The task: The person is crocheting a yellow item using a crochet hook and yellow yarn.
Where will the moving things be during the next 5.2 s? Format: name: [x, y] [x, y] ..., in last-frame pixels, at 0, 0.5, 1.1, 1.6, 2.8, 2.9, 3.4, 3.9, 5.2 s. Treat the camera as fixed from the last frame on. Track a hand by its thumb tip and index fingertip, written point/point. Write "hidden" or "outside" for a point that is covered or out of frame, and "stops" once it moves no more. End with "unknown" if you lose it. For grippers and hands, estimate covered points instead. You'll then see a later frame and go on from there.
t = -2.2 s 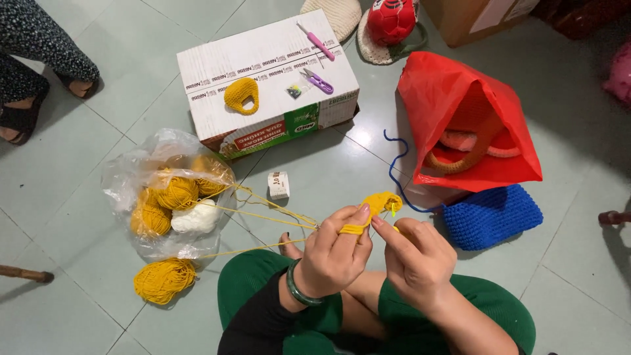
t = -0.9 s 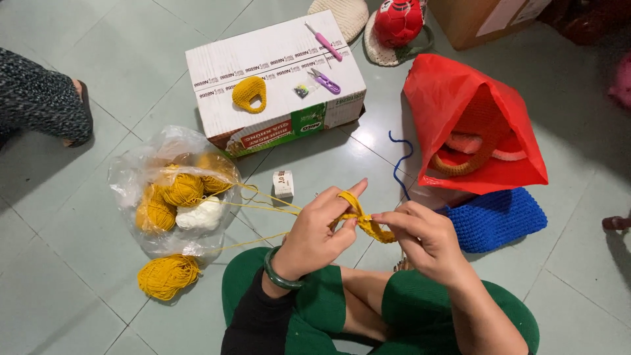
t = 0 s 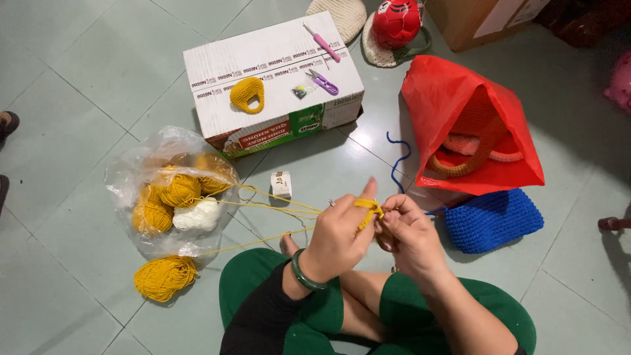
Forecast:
yellow crochet piece: [378, 223] [368, 236] [355, 250] [366, 245] [363, 254] [363, 254] [346, 255] [366, 248] [371, 250]
yellow-handled crochet hook: [386, 212] [383, 217] [382, 227] [384, 223] [386, 227] [386, 227] [386, 234] [381, 226] [382, 223]
left hand: [372, 211]/[384, 193] [363, 225]/[356, 224] [352, 234]/[352, 231] [358, 231]/[359, 229] [357, 237]/[357, 234] [357, 238]/[358, 234] [353, 237]/[366, 232] [361, 234]/[360, 229] [363, 235]/[362, 227]
right hand: [384, 213]/[384, 207] [381, 218]/[383, 216] [386, 223]/[383, 225] [386, 222]/[385, 222] [389, 223]/[388, 228] [389, 224]/[389, 228] [391, 235]/[388, 236] [384, 230]/[382, 228] [380, 230]/[381, 223]

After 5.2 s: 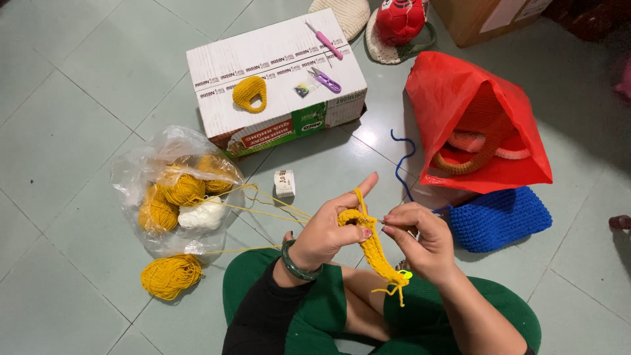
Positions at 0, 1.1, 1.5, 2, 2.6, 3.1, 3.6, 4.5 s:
yellow crochet piece: [372, 248] [362, 261] [352, 264] [382, 239] [387, 214] [371, 217] [366, 158] [358, 149]
yellow-handled crochet hook: [384, 222] [390, 232] [394, 239] [387, 223] [390, 205] [382, 211] [376, 160] [368, 151]
left hand: [364, 234]/[363, 226] [360, 249]/[385, 205] [366, 247]/[377, 220] [374, 241]/[369, 233] [380, 231]/[380, 205] [338, 206]/[346, 200] [161, 227]/[156, 191] [274, 189]/[269, 196]
right hand: [381, 228]/[383, 222] [392, 229]/[391, 230] [396, 225]/[391, 224] [392, 224]/[380, 217] [387, 226]/[387, 197] [370, 220]/[368, 216] [367, 169]/[360, 147] [349, 164]/[351, 142]

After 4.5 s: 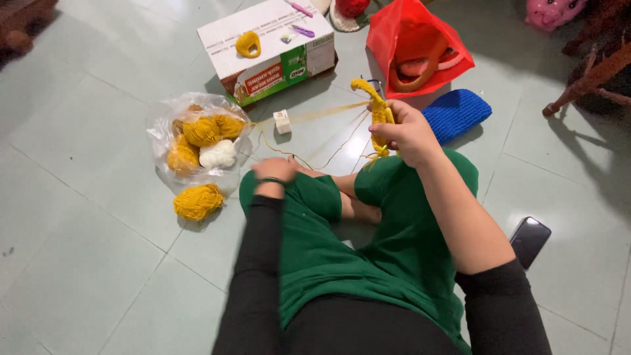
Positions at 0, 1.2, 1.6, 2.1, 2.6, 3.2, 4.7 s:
yellow crochet piece: [380, 115] [413, 183] [413, 190] [407, 186] [409, 187] [412, 194] [401, 187]
yellow-handled crochet hook: [389, 117] hidden [413, 207] [411, 202] [411, 206] [407, 209] [406, 198]
left hand: [289, 157]/[284, 164] [364, 209]/[366, 196] [364, 214]/[368, 209] [371, 233]/[380, 232] [359, 199]/[355, 195] [378, 213]/[376, 219] [344, 201]/[359, 207]
right hand: [370, 130]/[373, 108] [387, 194]/[401, 182] [378, 203]/[383, 191] [388, 206]/[391, 184] [388, 196]/[397, 176] [385, 202]/[402, 179] [382, 195]/[394, 171]

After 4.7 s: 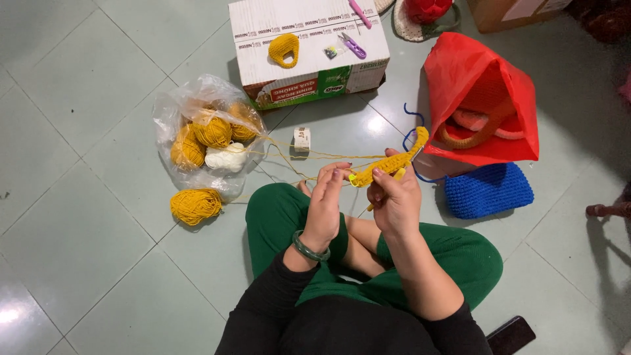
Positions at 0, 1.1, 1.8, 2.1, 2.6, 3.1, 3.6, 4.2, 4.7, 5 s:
yellow crochet piece: [393, 163] [406, 187] [390, 228] [399, 215] [389, 204] [387, 205] [384, 211] [396, 206] [407, 209] [409, 211]
yellow-handled crochet hook: [398, 176] [412, 197] [396, 228] hidden hidden hidden [389, 203] [397, 201] [400, 190] [403, 188]
left hand: [339, 170]/[353, 178] [305, 215]/[310, 204] [381, 202]/[393, 200] [381, 181]/[387, 180] [365, 149]/[371, 159] [367, 168]/[376, 148] [326, 210]/[337, 179] [353, 243]/[394, 173] [394, 195]/[399, 171] [394, 197]/[401, 170]
right hand: [376, 171]/[389, 151] [399, 205]/[387, 207] [388, 242]/[371, 245] [387, 217]/[385, 194] [386, 206]/[371, 206] [386, 205]/[373, 207] [392, 214]/[387, 191] [397, 210]/[392, 202] [399, 197]/[395, 178] [401, 195]/[397, 178]

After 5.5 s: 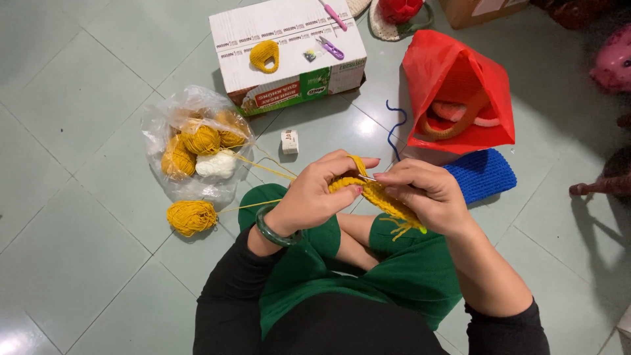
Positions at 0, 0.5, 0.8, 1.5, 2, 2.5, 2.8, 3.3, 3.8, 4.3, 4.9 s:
yellow crochet piece: [383, 199] [381, 205] [370, 186] [362, 191] [359, 185] [356, 178] [363, 175] [363, 171] [368, 166] [382, 172] [386, 200]
yellow-handled crochet hook: [376, 180] [375, 196] [396, 197] [377, 187] [374, 193] [394, 194] [395, 194] [385, 192] [382, 183] [384, 194] [391, 192]
left hand: [358, 189]/[372, 176] [355, 191]/[367, 179] [358, 195]/[363, 182] [349, 187]/[358, 181] [348, 192]/[351, 180] [350, 187]/[362, 170] [357, 183]/[362, 167] [360, 179]/[367, 167] [368, 181]/[373, 166] [365, 204]/[369, 158] [368, 192]/[376, 174]
right hand: [387, 189]/[378, 180] [397, 196]/[380, 194] [409, 196]/[372, 194] [385, 195]/[373, 180] [391, 197]/[366, 193] [390, 195]/[363, 188] [392, 192]/[364, 183] [389, 190]/[369, 180] [380, 188]/[372, 180] [396, 192]/[374, 186] [404, 201]/[387, 190]

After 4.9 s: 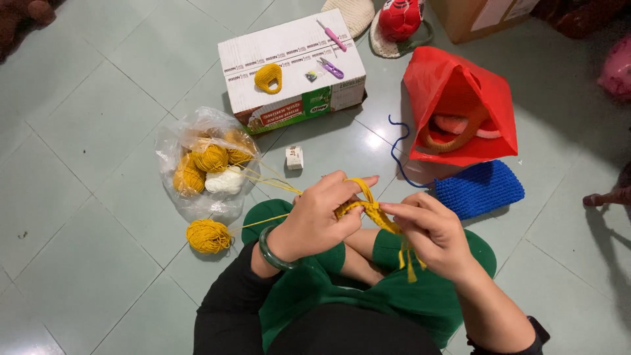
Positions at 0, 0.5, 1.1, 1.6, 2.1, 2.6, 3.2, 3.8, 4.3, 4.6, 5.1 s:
yellow crochet piece: [381, 217] [386, 219] [384, 231] [379, 240] [379, 235] [378, 229] [364, 234] [377, 242] [377, 250] [368, 253] [344, 245]
yellow-handled crochet hook: [386, 209] [386, 207] [381, 208] [380, 215] [376, 207] [376, 209] [378, 212] [381, 218] [383, 225] stops
left hand: [362, 210]/[369, 192] [380, 213]/[380, 198] [373, 225]/[377, 206] [371, 226]/[382, 199] [369, 227]/[375, 193] [371, 232]/[373, 190] [366, 210]/[371, 195] [369, 227]/[363, 214] [364, 234]/[363, 223] [361, 237]/[357, 221] [347, 227]/[354, 219]
right hand: [400, 217]/[381, 208] [399, 213]/[385, 205] [385, 215]/[374, 201] [388, 220]/[386, 209] [375, 216]/[371, 202] [381, 210]/[373, 196] [380, 214]/[378, 209] [383, 225]/[380, 215] [391, 227]/[382, 226] [394, 227]/[382, 227] [399, 222]/[386, 227]

